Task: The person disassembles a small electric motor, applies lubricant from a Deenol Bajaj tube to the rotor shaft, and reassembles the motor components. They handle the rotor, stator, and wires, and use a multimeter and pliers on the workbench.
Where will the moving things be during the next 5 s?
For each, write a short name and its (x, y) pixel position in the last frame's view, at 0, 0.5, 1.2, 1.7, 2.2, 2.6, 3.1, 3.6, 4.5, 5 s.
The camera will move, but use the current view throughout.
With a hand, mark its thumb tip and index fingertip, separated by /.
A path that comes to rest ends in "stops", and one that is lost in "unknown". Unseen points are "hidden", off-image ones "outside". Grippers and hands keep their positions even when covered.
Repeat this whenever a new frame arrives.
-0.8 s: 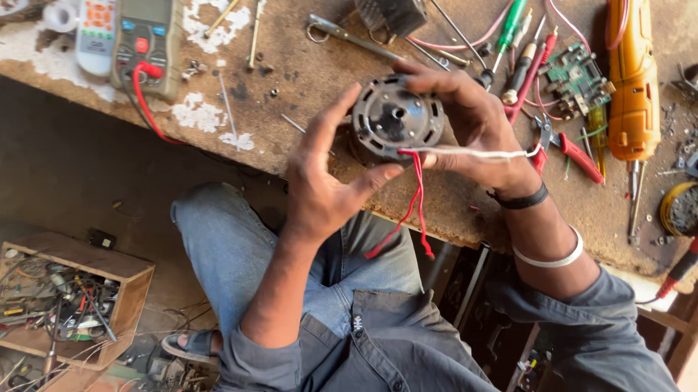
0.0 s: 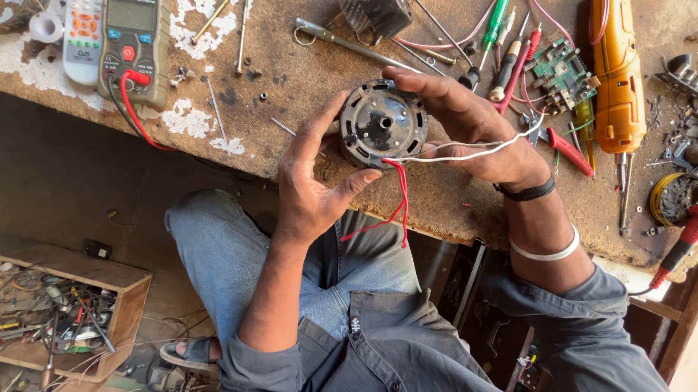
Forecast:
black and silver motor stator with wires: (383, 124) (382, 131) (382, 132) (384, 132) (383, 131) (379, 133) (378, 153) (378, 158) (374, 206) (381, 216)
left hand: (383, 176)/(338, 99) (379, 184)/(340, 103) (368, 183)/(339, 109) (379, 189)/(343, 109) (385, 184)/(339, 105) (373, 160)/(335, 110) (369, 186)/(333, 129) (367, 188)/(337, 130) (401, 248)/(352, 180) (421, 253)/(363, 203)
right hand: (422, 159)/(401, 81) (429, 162)/(410, 104) (427, 151)/(413, 114) (428, 144)/(414, 106) (424, 165)/(406, 111) (418, 171)/(406, 89) (421, 147)/(399, 104) (415, 136)/(403, 124) (417, 232)/(406, 172) (492, 191)/(402, 195)

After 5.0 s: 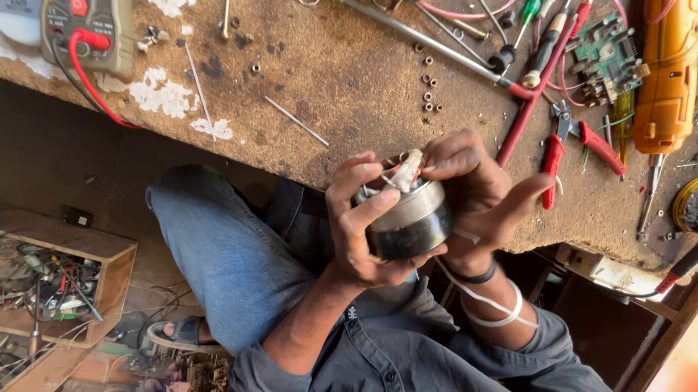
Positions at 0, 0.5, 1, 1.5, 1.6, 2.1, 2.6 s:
black and silver motor stator with wires: (405, 209) (401, 212) (403, 208) (390, 207) (389, 207) (384, 209) (374, 226)
left hand: (445, 251)/(387, 194) (443, 264)/(382, 193) (450, 251)/(382, 192) (415, 259)/(359, 185) (408, 261)/(357, 187) (399, 259)/(356, 188) (404, 297)/(366, 208)
right hand: (542, 191)/(430, 186) (476, 200)/(428, 176) (492, 174)/(428, 178) (430, 237)/(434, 175) (407, 256)/(438, 187) (421, 266)/(422, 176) (383, 270)/(407, 197)

